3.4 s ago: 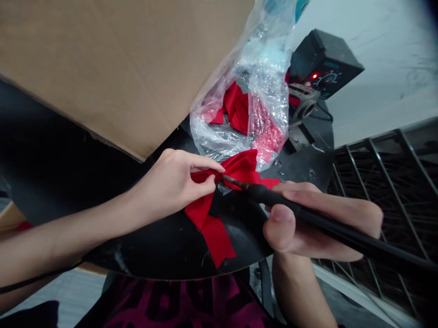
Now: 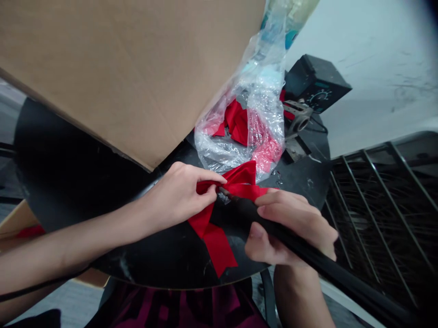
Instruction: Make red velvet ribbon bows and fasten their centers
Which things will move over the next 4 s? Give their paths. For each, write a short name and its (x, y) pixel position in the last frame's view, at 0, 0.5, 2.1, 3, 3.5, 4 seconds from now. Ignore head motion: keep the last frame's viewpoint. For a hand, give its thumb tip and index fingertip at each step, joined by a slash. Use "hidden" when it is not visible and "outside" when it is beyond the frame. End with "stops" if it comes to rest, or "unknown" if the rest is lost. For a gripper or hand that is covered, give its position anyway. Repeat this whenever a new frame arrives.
red velvet ribbon bow: (219, 186) (223, 185) (223, 194) (225, 193) (230, 197) (235, 200)
black soldering iron: (268, 225) hidden (319, 127) stops
left hand: (216, 187)/(227, 183) (215, 186)/(227, 183) (226, 197)/(227, 178) (230, 201)/(230, 173) (229, 212)/(243, 181) (232, 216)/(250, 185)

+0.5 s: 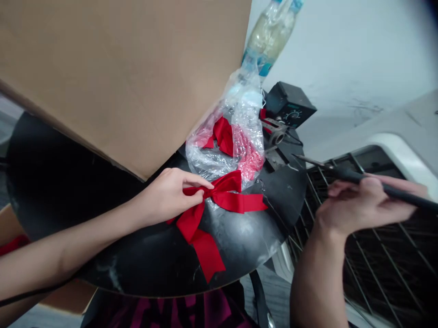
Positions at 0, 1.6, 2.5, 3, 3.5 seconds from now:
red velvet ribbon bow: (211, 192) (210, 201) (211, 199) (213, 202) (219, 205)
left hand: (204, 194)/(215, 191) (213, 203)/(214, 186) (214, 206)/(215, 181) (212, 215)/(223, 188) (214, 217)/(229, 191)

